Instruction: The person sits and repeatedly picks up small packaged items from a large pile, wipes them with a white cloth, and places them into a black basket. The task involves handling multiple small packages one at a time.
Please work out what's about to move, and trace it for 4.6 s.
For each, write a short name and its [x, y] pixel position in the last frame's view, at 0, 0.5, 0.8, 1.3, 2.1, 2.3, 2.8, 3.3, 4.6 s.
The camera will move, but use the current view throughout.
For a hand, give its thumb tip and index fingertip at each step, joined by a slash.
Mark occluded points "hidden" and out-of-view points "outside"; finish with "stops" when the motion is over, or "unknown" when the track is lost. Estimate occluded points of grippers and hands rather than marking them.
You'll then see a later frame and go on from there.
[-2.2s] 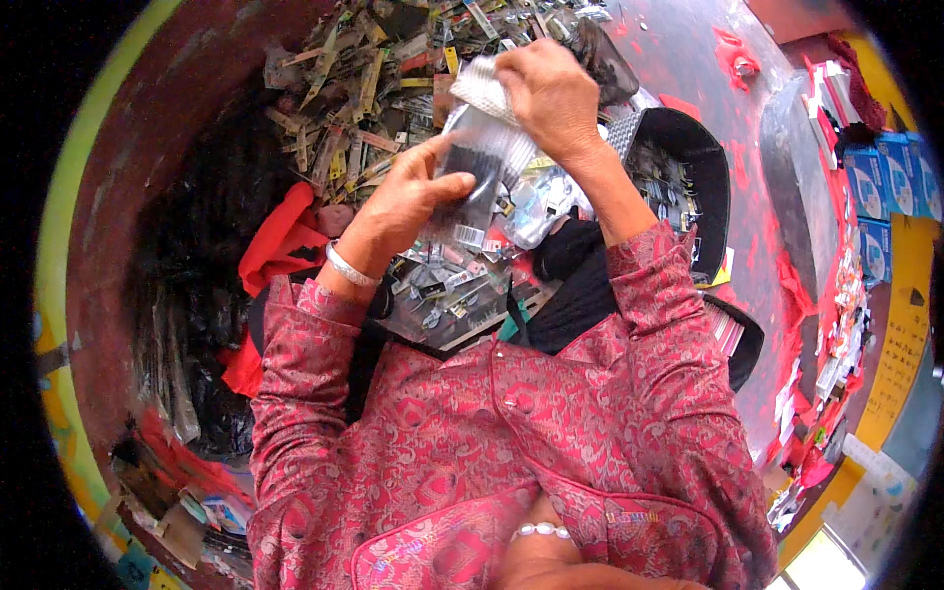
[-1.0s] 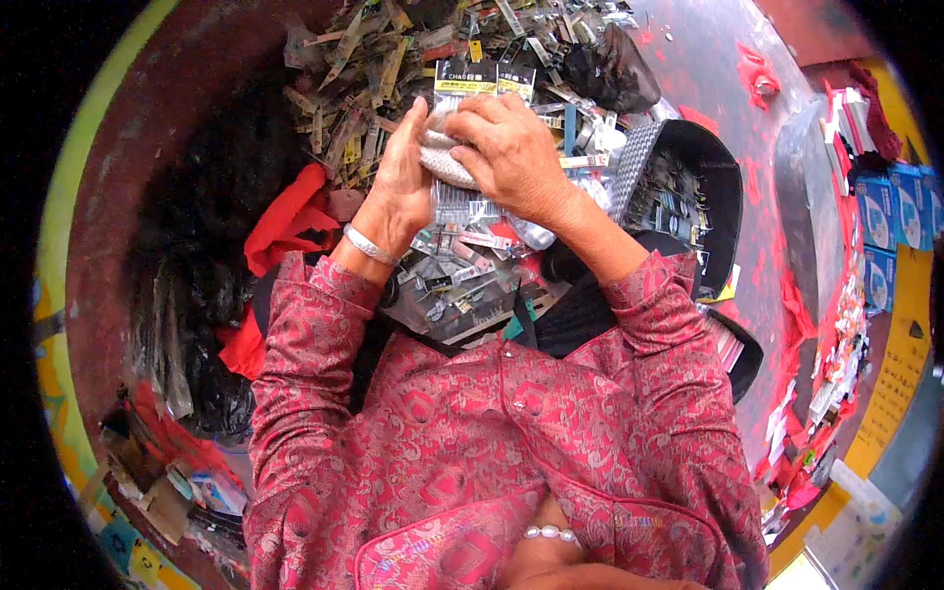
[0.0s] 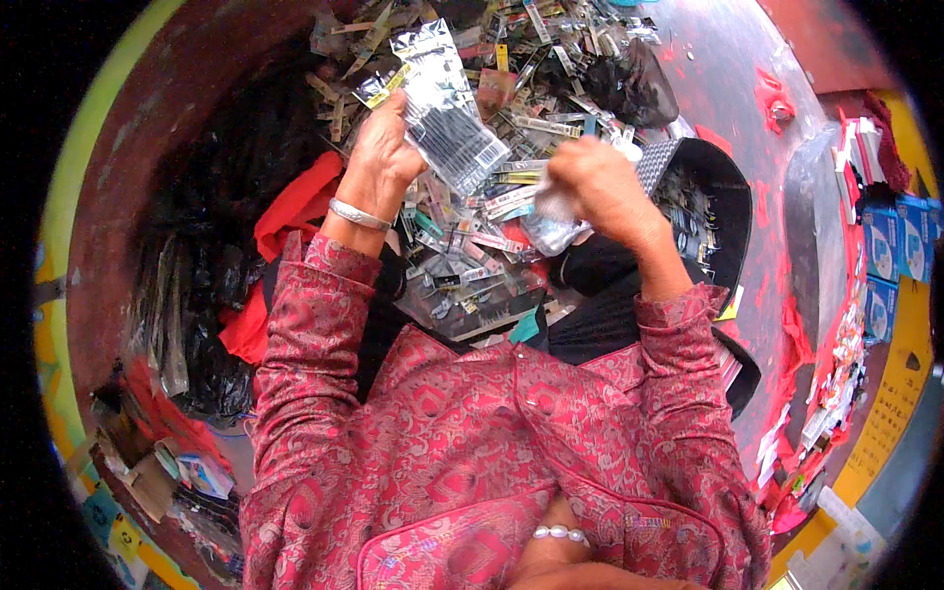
white cloth: [558, 199] [458, 173] [558, 115] [574, 135] [561, 155] [556, 160] [541, 177] [519, 108] [513, 114]
clear pack of black pen refills: [447, 115] [468, 96] [457, 119] [456, 101] [524, 54] [510, 65] [461, 103] [474, 118] [504, 156]
clear pack of black pen refills: [388, 91] [417, 90] [399, 93] [391, 74] [453, 79] [462, 81] [501, 80] [525, 131] [563, 82]
left hand: [400, 88]/[436, 80] [423, 88]/[463, 84] [414, 88]/[448, 79] [403, 74]/[441, 63] [394, 70]/[443, 61] [407, 64]/[459, 61] [474, 95]/[499, 94] [478, 102]/[513, 103] [504, 137]/[518, 116]
right hand: [558, 178]/[559, 171] [473, 190]/[471, 172] [562, 125]/[560, 110] [571, 124]/[574, 135] [569, 113]/[562, 127] [549, 135]/[560, 139] [545, 153]/[556, 138] [542, 96]/[548, 82] [541, 108]/[548, 93]

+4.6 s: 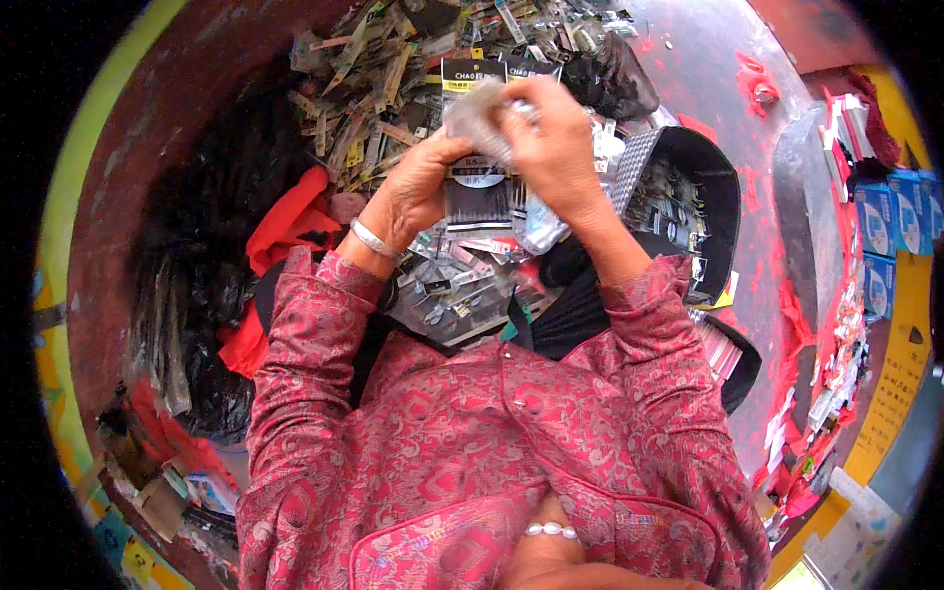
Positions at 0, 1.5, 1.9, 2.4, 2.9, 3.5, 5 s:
white cloth: [479, 118] [533, 151] [550, 164] [472, 165] [515, 205] [503, 198] [456, 203]
clear pack of black pen refills: [476, 159] [442, 130] [457, 141] [443, 139] [425, 113] [408, 106] [398, 113]
clear pack of black pen refills: [528, 81] [490, 106] [506, 126] [478, 82] [468, 80] [449, 93] [406, 168]
left hand: [474, 141]/[487, 119] [403, 92]/[459, 90] [452, 116]/[477, 118] [428, 103]/[457, 102] [408, 83]/[441, 78] [380, 71]/[433, 64] [383, 96]/[416, 92]
right hand: [507, 109]/[512, 93] [508, 122]/[500, 129] [524, 131]/[530, 145] [476, 151]/[485, 140] [483, 145]/[488, 171] [487, 132]/[474, 150] [473, 194]/[465, 181]

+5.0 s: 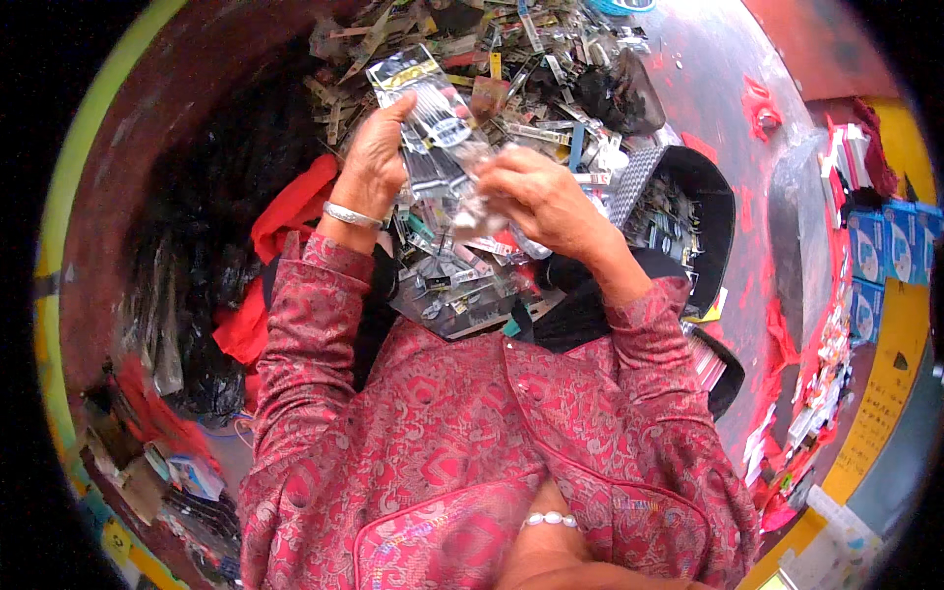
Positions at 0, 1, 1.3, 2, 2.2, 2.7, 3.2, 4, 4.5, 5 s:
white cloth: [478, 204] [477, 94] [457, 140] [535, 138] [532, 118] [476, 171] [469, 198] [610, 173] [575, 203] [535, 238]
clear pack of black pen refills: [425, 111] [472, 159] [457, 106] [464, 142] [460, 116] [461, 109] [492, 109] [452, 143] [489, 127] [451, 122]
clear pack of black pen refills: [428, 165] [509, 190] [511, 179] hidden hidden hidden hidden [424, 160] hidden hidden
left hand: [413, 92]/[445, 92] [453, 116]/[479, 113] [464, 116]/[491, 104] [460, 109]/[481, 108] [464, 109]/[483, 105] [461, 105]/[498, 110] [483, 121]/[515, 134] [446, 120]/[468, 124] [495, 124]/[511, 121] [434, 98]/[449, 99]
right hand: [495, 197]/[489, 184] [493, 144]/[496, 104] [499, 147]/[505, 95] [561, 96]/[530, 79] [576, 80]/[550, 73] [519, 201]/[489, 199] [553, 143]/[535, 110] [616, 125]/[602, 137] [488, 150]/[495, 123] [520, 197]/[516, 186]

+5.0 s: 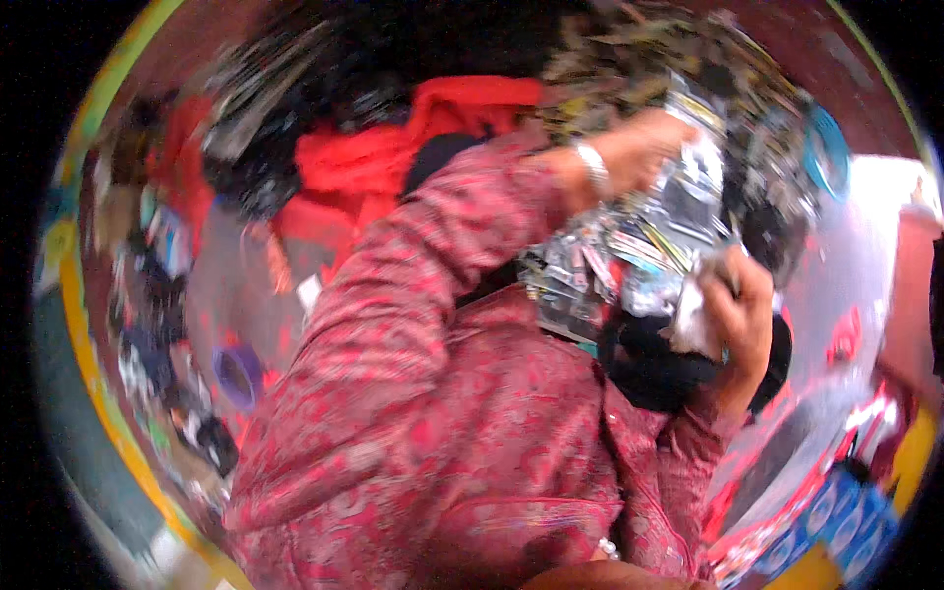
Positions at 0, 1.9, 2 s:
clear pack of black pen refills: [690, 165] [716, 194] [715, 192]
left hand: [695, 137]/[702, 147] [714, 120]/[742, 181] [722, 144]/[741, 183]
right hand: [714, 275]/[713, 263] [706, 252]/[704, 269] [703, 250]/[701, 268]

